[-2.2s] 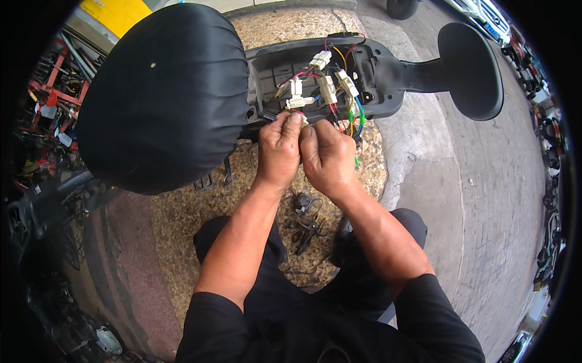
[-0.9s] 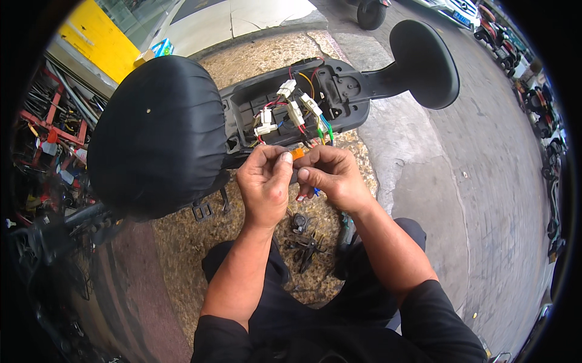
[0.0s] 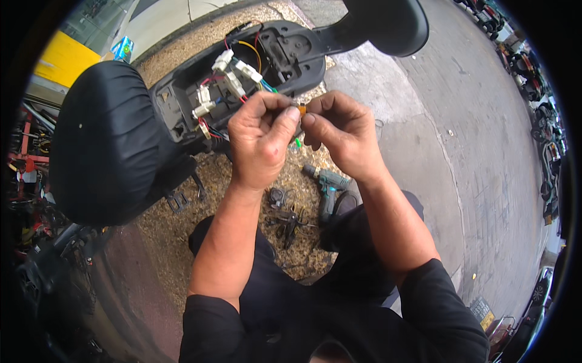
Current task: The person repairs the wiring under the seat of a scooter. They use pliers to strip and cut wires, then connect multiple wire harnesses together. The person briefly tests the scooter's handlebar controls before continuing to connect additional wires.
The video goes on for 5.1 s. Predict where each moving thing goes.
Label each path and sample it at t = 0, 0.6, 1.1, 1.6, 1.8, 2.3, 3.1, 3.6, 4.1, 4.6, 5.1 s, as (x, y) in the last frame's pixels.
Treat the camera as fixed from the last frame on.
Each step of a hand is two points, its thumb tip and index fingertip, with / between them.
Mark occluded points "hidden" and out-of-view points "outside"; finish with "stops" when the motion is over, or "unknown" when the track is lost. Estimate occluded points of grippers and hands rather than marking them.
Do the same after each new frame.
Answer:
black-handled scissors: (285, 221) (285, 221) hidden hidden hidden (287, 221) (270, 217) (286, 198) (308, 116) (269, 162) (237, 177)
left hand: (294, 112)/(294, 110) (200, 143)/(210, 144) (180, 172)/(192, 174) (176, 184)/(181, 181) (171, 179)/(177, 178) (162, 172)/(170, 179) (185, 162)/(187, 162) (214, 140)/(220, 144) (252, 102)/(253, 103) (235, 118)/(240, 114) (198, 141)/(205, 144)
right hand: (303, 118)/(309, 119) (292, 185)/(297, 183) (264, 223)/(265, 220) (257, 202)/(254, 190) (261, 196)/(258, 192) (300, 219)/(303, 217) (277, 214)/(277, 213) (299, 203)/(289, 196) (318, 142)/(317, 125) (297, 177)/(275, 155) (251, 209)/(243, 180)

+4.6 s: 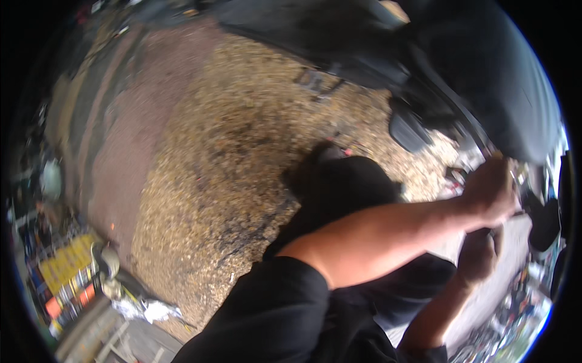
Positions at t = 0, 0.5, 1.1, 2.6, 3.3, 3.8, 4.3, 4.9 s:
black-handled scissors: (498, 227) (505, 227) (514, 264) (511, 278) (514, 275) (466, 224) (462, 218) (490, 222)
loose wire harness with pink connector: (348, 152) (348, 152) (348, 152) hidden (421, 232) (446, 231) (433, 240) (433, 230)
left hand: (509, 182)/(506, 178) (496, 156)/(493, 161) (500, 159)/(494, 163) (345, 146)/(339, 142) (421, 224)/(418, 225) (444, 235)/(442, 237) (434, 235)/(431, 234) (443, 218)/(442, 219)
right hand: (489, 244)/(488, 215) (483, 239)/(495, 222) (510, 285)/(519, 264) (506, 293)/(518, 264) (503, 280)/(515, 257) (458, 235)/(472, 216) (451, 235)/(464, 215) (477, 231)/(486, 216)

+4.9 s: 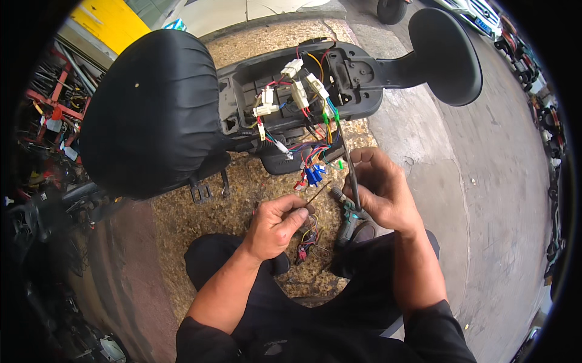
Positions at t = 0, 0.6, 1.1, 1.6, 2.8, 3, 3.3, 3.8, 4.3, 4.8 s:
black-handled scissors: (350, 168) (303, 205) (297, 200) (305, 214) (302, 217) (297, 217) (299, 218) (302, 220) (296, 217) (303, 220)
loose wire harness with pink connector: (308, 232) (294, 215) (290, 219) (298, 234) (300, 242) (284, 237) (286, 237) (282, 239) (290, 231) (298, 246)
left hand: (309, 215)/(313, 215) (284, 194)/(288, 200) (281, 194)/(285, 199) (277, 200)/(280, 208) (273, 202)/(276, 214) (276, 200)/(280, 209) (274, 202)/(280, 211) (270, 205)/(275, 217) (278, 205)/(281, 214) (274, 209)/(277, 221)
right hand: (346, 191)/(348, 164) (315, 227)/(312, 194) (311, 219)/(306, 191) (308, 231)/(299, 214) (302, 231)/(296, 218) (301, 232)/(299, 205) (301, 237)/(297, 211) (303, 236)/(296, 224) (303, 234)/(300, 206) (301, 236)/(294, 223)

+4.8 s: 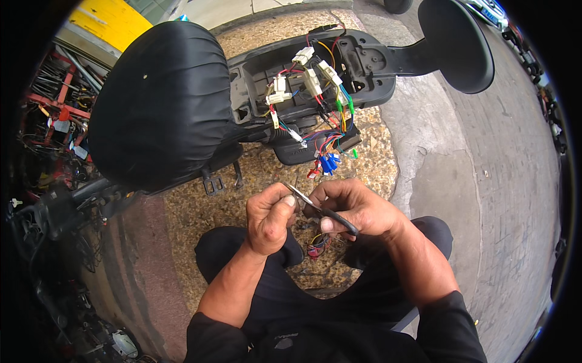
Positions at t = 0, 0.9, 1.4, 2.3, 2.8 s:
black-handled scissors: (318, 210) (308, 200) (317, 204) stops
loose wire harness with pink connector: (314, 236) (305, 235) (314, 228) (301, 234) (302, 231)
right hand: (317, 226)/(309, 213) (319, 216)/(315, 186) (312, 222)/(313, 210) (312, 229)/(308, 211) (313, 226)/(313, 210)

